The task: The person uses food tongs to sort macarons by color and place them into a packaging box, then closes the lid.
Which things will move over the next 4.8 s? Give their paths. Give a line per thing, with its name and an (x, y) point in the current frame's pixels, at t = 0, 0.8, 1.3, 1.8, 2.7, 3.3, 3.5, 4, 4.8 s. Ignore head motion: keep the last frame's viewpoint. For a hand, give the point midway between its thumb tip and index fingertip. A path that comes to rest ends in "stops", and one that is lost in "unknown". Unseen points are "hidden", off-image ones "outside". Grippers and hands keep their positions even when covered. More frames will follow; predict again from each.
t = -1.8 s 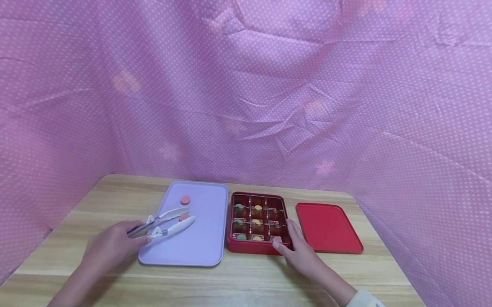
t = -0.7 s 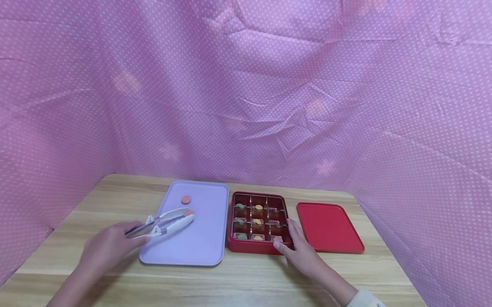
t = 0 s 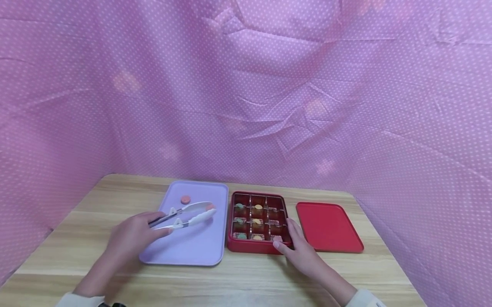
white-tipped metal food tongs: (172, 220) (200, 216) (224, 215) (237, 214) (241, 213) (232, 212) (232, 212) (224, 213) (190, 210)
pink macaron: (211, 207) (240, 206) (262, 209) (273, 211) (274, 223) stops
left hand: (166, 221) (196, 216) (219, 217) (233, 214) (237, 213) (230, 211) (230, 211) (222, 213) (186, 209)

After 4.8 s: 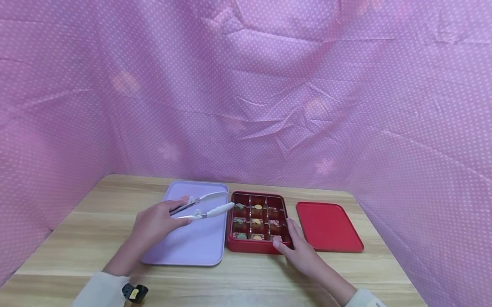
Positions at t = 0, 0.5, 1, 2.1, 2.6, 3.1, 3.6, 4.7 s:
white-tipped metal food tongs: (190, 210) (165, 213) (158, 211) (151, 213) (154, 212) (163, 209) (185, 207) (227, 204)
pink macaron: (185, 199) (185, 199) (185, 199) (185, 199) (189, 198) (201, 194) (221, 193) (262, 198)
left hand: (186, 209) (163, 212) (155, 210) (147, 215) (151, 213) (162, 209) (180, 206) (224, 206)

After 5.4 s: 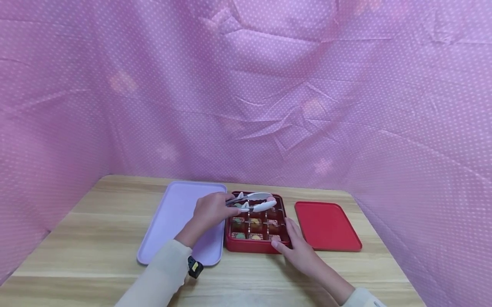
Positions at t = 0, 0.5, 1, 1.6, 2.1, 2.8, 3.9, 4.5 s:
white-tipped metal food tongs: (239, 204) (241, 205) (238, 203) (225, 203) (200, 205) (157, 211) (107, 219) (103, 223)
pink macaron: (271, 200) (271, 210) stops
left hand: (234, 204) (238, 205) (234, 204) (224, 205) (199, 204) (155, 210) (107, 227) (105, 230)

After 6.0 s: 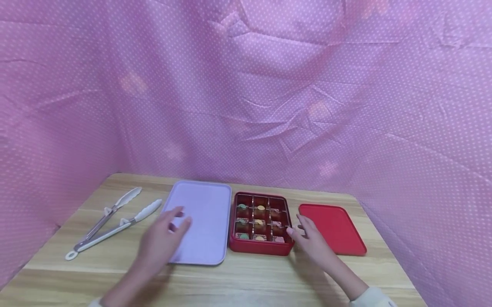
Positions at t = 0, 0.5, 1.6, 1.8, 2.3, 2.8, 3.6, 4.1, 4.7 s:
red box lid: (331, 229) (331, 229) (332, 228) (331, 228) (331, 229) (330, 228) (334, 230) (335, 230) (342, 229)
left hand: (185, 211) (282, 243) (312, 240) (311, 240) (310, 239) (310, 240) (308, 239) (307, 238) (314, 237)
right hand: (290, 219) (320, 211) (341, 206) (341, 208) (338, 210) (340, 212) (344, 210) (345, 209) (349, 208)

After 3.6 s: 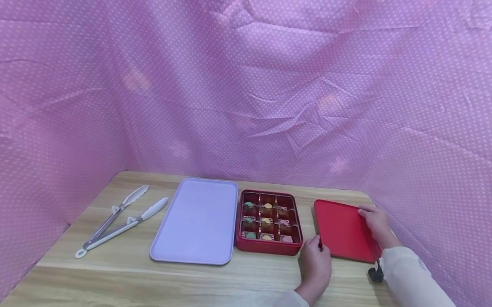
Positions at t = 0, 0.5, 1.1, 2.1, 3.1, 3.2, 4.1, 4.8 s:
red box lid: (345, 230) (346, 230) (353, 230) (313, 235) (270, 238) (270, 239) (269, 208) (263, 228)
left hand: (317, 239) (316, 238) (323, 238) (274, 244) (228, 254) (228, 255) (221, 203) (230, 196)
right hand: (355, 209) (356, 208) (362, 207) (339, 206) (301, 209) (301, 209) (310, 203) (297, 240)

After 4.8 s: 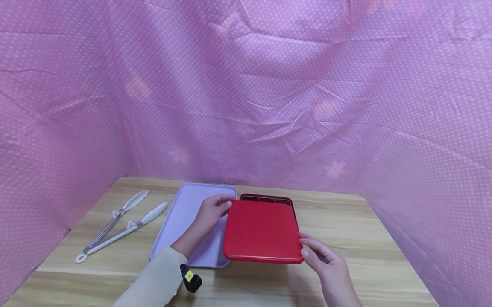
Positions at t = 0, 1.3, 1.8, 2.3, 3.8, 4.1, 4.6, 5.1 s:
red box lid: (262, 230) (267, 217) stops
left hand: (230, 200) (240, 190) (240, 192) (240, 193) (256, 220) (255, 219) (255, 203) (255, 203)
right hand: (295, 242) (294, 227) (291, 231) (290, 233) (277, 204) (277, 204) (270, 216) unknown

